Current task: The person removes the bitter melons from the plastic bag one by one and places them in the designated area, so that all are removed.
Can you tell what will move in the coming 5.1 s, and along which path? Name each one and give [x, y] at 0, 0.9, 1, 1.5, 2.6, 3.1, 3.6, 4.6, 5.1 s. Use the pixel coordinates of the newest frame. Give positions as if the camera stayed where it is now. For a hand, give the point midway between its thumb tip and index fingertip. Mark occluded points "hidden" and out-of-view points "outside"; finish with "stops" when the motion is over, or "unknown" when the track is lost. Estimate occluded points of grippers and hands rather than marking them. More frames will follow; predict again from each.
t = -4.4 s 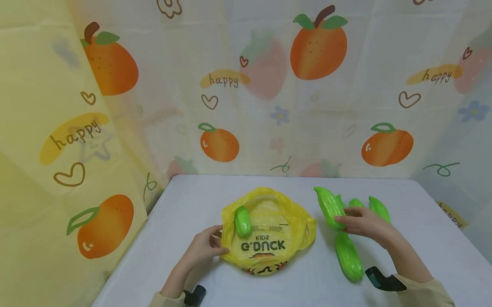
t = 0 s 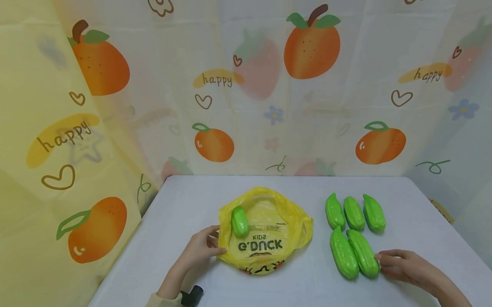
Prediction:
right hand: [374, 255] [369, 222] [366, 219] [344, 208] [297, 197] [280, 197] [263, 202] [240, 215] [234, 220]

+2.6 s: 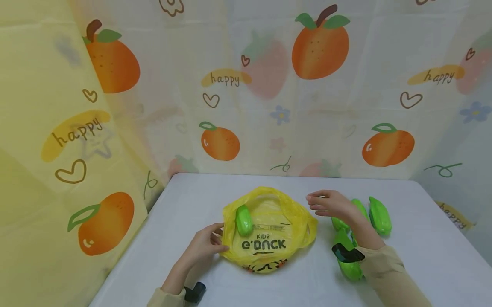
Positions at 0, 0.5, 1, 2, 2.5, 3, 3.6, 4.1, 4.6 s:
right hand: [302, 198] [285, 197] [268, 202] [245, 214] [239, 218] [237, 220] [239, 221] [243, 221] [248, 218]

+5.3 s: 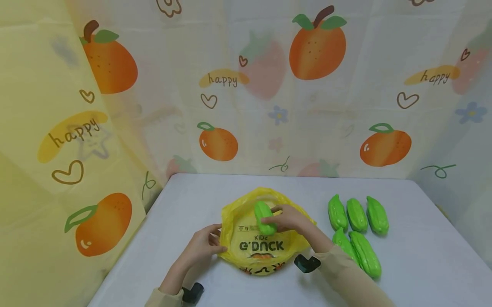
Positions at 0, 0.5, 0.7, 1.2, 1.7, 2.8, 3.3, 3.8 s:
green bitter melon: [265, 218] [279, 217] [283, 217] [299, 215] [317, 215] [349, 216] [364, 222] hidden
right hand: [262, 216] [275, 215] [280, 215] [296, 214] [314, 213] [351, 217] [367, 222] unknown

